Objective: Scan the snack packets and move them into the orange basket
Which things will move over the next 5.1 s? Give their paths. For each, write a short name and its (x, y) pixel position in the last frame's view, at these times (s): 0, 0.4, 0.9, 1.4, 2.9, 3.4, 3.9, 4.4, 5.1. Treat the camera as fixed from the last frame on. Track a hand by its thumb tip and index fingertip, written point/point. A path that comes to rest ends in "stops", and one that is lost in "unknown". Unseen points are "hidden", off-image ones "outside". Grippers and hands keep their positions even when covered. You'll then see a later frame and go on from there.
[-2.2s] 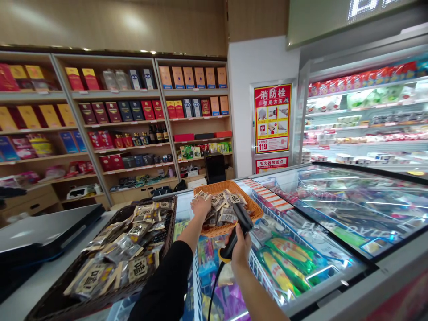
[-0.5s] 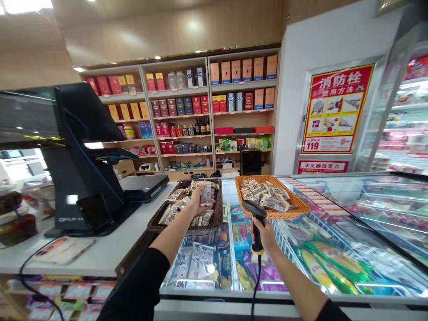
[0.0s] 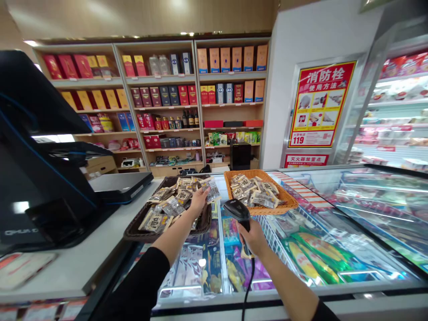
black handheld barcode scanner: (241, 218) (238, 219) (254, 212) (265, 209) (244, 221) (233, 225) (231, 227) (230, 226) (263, 211)
clear and tan snack packet: (210, 189) (212, 192) (217, 192) (247, 192) hidden hidden hidden hidden hidden
clear and tan snack packet: hidden hidden hidden hidden hidden (195, 198) (194, 195) (193, 197) (227, 182)
left hand: (211, 188)/(213, 189) (211, 188)/(213, 189) (218, 189)/(219, 191) (249, 188)/(246, 186) unknown
right hand: (236, 223)/(238, 231) (233, 226)/(235, 231) (250, 213)/(249, 222) (263, 206)/(260, 209) (240, 220)/(241, 227) (229, 230)/(232, 240) (226, 234)/(229, 241) (225, 234)/(228, 240) (261, 209)/(258, 211)

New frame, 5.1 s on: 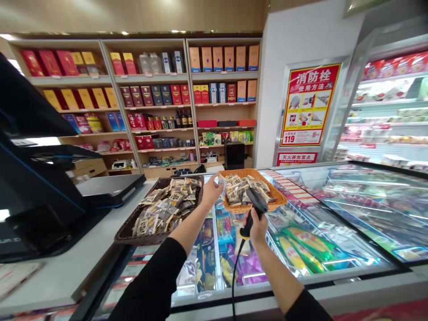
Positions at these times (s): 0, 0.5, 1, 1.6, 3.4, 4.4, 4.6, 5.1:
black handheld barcode scanner: (253, 209) (255, 207) (227, 211) (227, 213) (251, 203) (227, 215) (226, 216) (224, 219)
clear and tan snack packet: (219, 182) (232, 190) hidden hidden hidden hidden hidden hidden
clear and tan snack packet: hidden hidden hidden (191, 188) (232, 190) hidden hidden hidden
clear and tan snack packet: hidden hidden hidden hidden hidden (184, 192) (185, 194) (192, 195)
left hand: (221, 185)/(218, 176) (234, 190)/(231, 184) (170, 219)/(163, 199) (191, 188)/(188, 189) (233, 186)/(233, 193) (188, 198)/(186, 196) (189, 199)/(188, 198) (189, 205)/(188, 204)
right hand: (252, 207)/(249, 209) (252, 206)/(250, 210) (223, 212)/(223, 216) (222, 215)/(223, 222) (250, 199)/(248, 202) (223, 217)/(222, 217) (222, 218)/(220, 219) (220, 219)/(218, 220)

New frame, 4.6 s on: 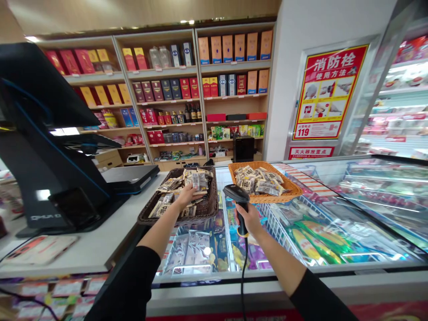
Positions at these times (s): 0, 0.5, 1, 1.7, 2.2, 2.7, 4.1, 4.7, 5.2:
black handheld barcode scanner: (239, 202) (238, 205) (231, 208) (261, 194) (259, 195) (246, 202) (238, 202) (264, 192) (267, 193)
clear and tan snack packet: (199, 182) (205, 184) (208, 187) (240, 181) hidden hidden hidden hidden hidden
clear and tan snack packet: hidden hidden hidden hidden hidden (190, 174) (208, 179) (244, 172) (239, 170)
left hand: (202, 186)/(201, 186) (202, 193)/(201, 191) (204, 193)/(204, 192) (237, 182)/(238, 182) (232, 179)/(226, 177) (197, 179)/(199, 176) (206, 177)/(205, 180) (246, 176)/(242, 173) (243, 177)/(240, 173)
right hand: (236, 204)/(234, 205) (235, 204)/(232, 206) (229, 206)/(226, 209) (261, 192)/(259, 193) (258, 191)/(255, 195) (243, 199)/(240, 204) (233, 206)/(235, 214) (263, 189)/(259, 191) (267, 190)/(263, 191)

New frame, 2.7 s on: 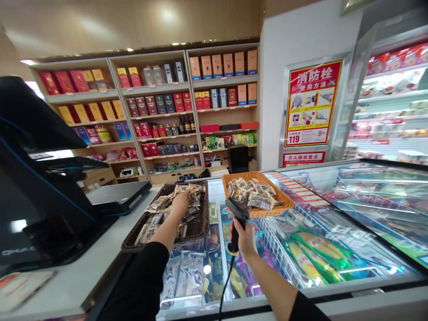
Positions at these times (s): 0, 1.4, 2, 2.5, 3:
black handheld barcode scanner: (237, 220) (229, 221) (255, 209) (259, 209) (261, 209)
clear and tan snack packet: (182, 190) (199, 196) (236, 186) (232, 183) (241, 184)
left hand: (188, 196)/(191, 192) (197, 194)/(196, 197) (238, 190)/(235, 186) (236, 191)/(233, 186) (246, 186)/(239, 183)
right hand: (234, 218)/(231, 222) (224, 226)/(226, 234) (254, 206)/(251, 207) (258, 206)/(254, 207) (261, 205)/(257, 210)

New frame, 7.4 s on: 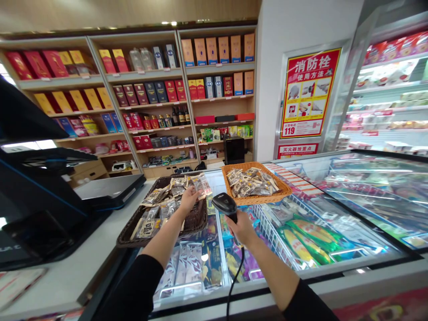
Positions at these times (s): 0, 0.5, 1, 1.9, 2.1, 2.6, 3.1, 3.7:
black handheld barcode scanner: (228, 210) (232, 206) (255, 200) (241, 206) (240, 206) (226, 211) (226, 211) (259, 199)
clear and tan snack packet: (201, 186) (201, 186) (239, 184) hidden hidden hidden hidden hidden
clear and tan snack packet: hidden hidden hidden (194, 197) (193, 196) (200, 185) (202, 186) (233, 176)
left hand: (204, 190)/(200, 190) (204, 189)/(201, 189) (242, 185)/(241, 184) (193, 195)/(191, 198) (197, 201)/(189, 196) (200, 187)/(199, 184) (204, 188)/(199, 186) (238, 183)/(237, 178)
right hand: (224, 217)/(226, 224) (228, 211)/(229, 217) (251, 197)/(250, 203) (236, 205)/(236, 214) (236, 206)/(237, 215) (223, 219)/(225, 224) (222, 218)/(224, 222) (257, 196)/(254, 201)

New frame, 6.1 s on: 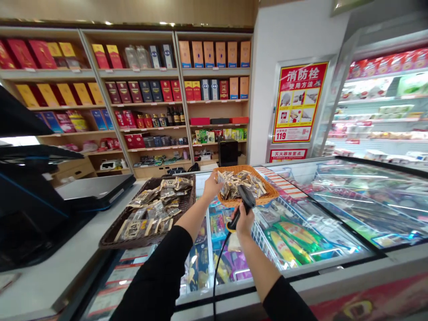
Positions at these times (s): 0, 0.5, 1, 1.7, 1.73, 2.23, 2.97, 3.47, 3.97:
black handheld barcode scanner: (243, 204) (244, 205) (219, 215) (220, 215) (220, 215) (212, 217) (216, 214) (247, 203) (246, 203)
clear and tan snack packet: hidden hidden hidden (183, 212) (182, 213) (185, 193) (183, 192) (227, 185) (227, 184)
right hand: (241, 202)/(240, 204) (242, 200)/(239, 206) (215, 215)/(214, 216) (216, 216)/(215, 217) (216, 216)/(215, 217) (208, 225)/(210, 232) (211, 220)/(211, 225) (246, 200)/(243, 204) (245, 200)/(240, 206)

